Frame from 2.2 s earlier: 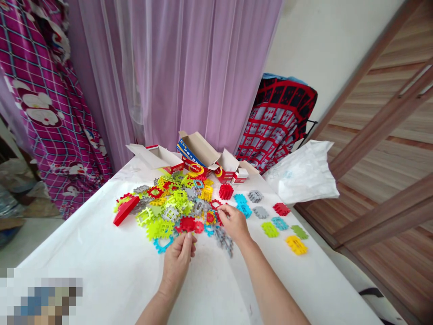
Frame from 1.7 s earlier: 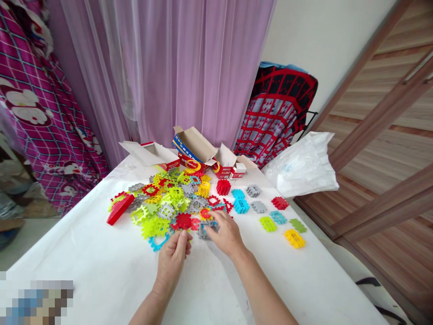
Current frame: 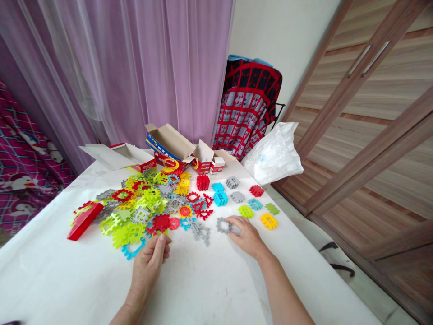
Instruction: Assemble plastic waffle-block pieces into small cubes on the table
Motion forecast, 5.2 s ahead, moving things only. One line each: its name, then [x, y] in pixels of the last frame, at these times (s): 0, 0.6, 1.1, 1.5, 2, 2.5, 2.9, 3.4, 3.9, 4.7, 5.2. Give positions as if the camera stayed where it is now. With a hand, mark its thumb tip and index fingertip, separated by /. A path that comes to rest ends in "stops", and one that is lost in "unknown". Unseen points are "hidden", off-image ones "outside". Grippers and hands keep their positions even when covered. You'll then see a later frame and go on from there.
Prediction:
gray waffle piece: [233, 227] [236, 223] [241, 185] [239, 183] [237, 183] [235, 182] stops
right hand: [233, 233]/[225, 221] [235, 222]/[233, 216] [245, 188]/[240, 189] [242, 187]/[238, 188] [240, 186]/[236, 187] [242, 187]/[238, 189] [247, 182]/[242, 178] [244, 183]/[239, 181] [237, 195]/[232, 193] [223, 227]/[226, 219] [231, 227]/[230, 212]

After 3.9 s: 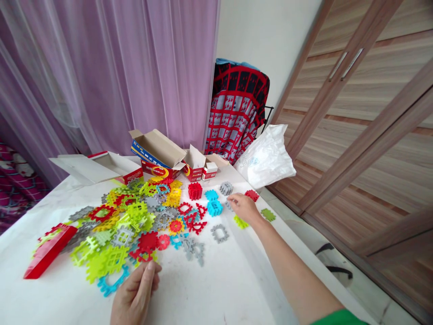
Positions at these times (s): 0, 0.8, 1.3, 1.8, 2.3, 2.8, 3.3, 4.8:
gray square waffle frame piece: [220, 233] [219, 233] [221, 232] [231, 184] [228, 185] stops
left hand: [157, 268]/[159, 274] [158, 267]/[160, 272] [157, 268]/[159, 274] [157, 270]/[159, 275] [158, 270]/[160, 276] [158, 270]/[160, 277] [158, 268]/[160, 275] [148, 290]/[152, 300]
right hand: [232, 203]/[227, 201] [218, 241]/[221, 231] [227, 240]/[225, 223] [232, 187]/[236, 177] [229, 187]/[232, 178] [228, 189]/[231, 179] [240, 184]/[238, 180] [223, 263]/[212, 260]

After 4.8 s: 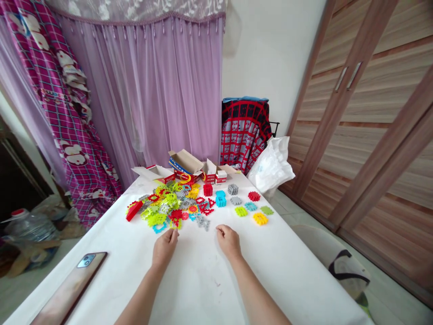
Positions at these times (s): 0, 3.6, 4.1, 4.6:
right hand: [221, 231]/[215, 229] [243, 189]/[239, 183] [243, 189]/[239, 183] [225, 204]/[222, 202]

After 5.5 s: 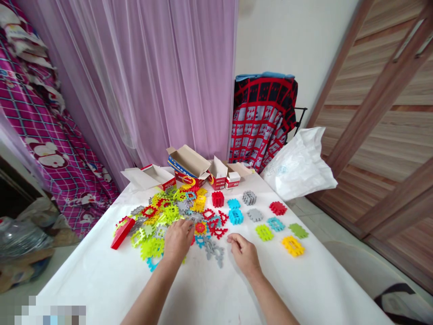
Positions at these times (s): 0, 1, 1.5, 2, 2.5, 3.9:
gray square waffle frame piece: hidden [210, 241] [234, 249] [235, 243] [236, 243] [249, 194]
left hand: [194, 228]/[195, 228] [178, 263]/[181, 259] [181, 265]/[182, 260] stops
right hand: [233, 242]/[227, 240] [209, 248]/[213, 233] [253, 250]/[241, 234] [239, 254]/[238, 235] [241, 254]/[243, 235] [251, 195]/[260, 185]

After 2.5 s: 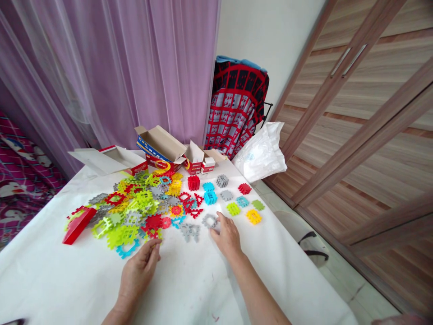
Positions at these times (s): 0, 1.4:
gray square waffle frame piece: [210, 221] [222, 178]
right hand: [214, 229]/[217, 213] [224, 179]/[232, 170]

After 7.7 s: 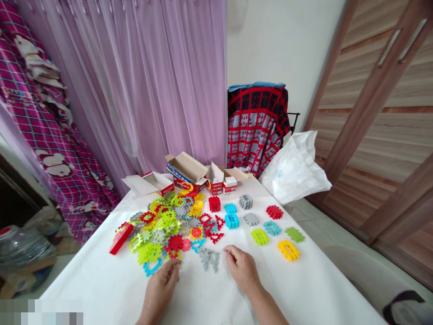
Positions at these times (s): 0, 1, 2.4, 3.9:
gray round gear piece: hidden [194, 226] [209, 238] [253, 219]
right hand: [229, 252]/[223, 253] [193, 230]/[195, 229] [210, 244]/[211, 235] [253, 222]/[259, 212]

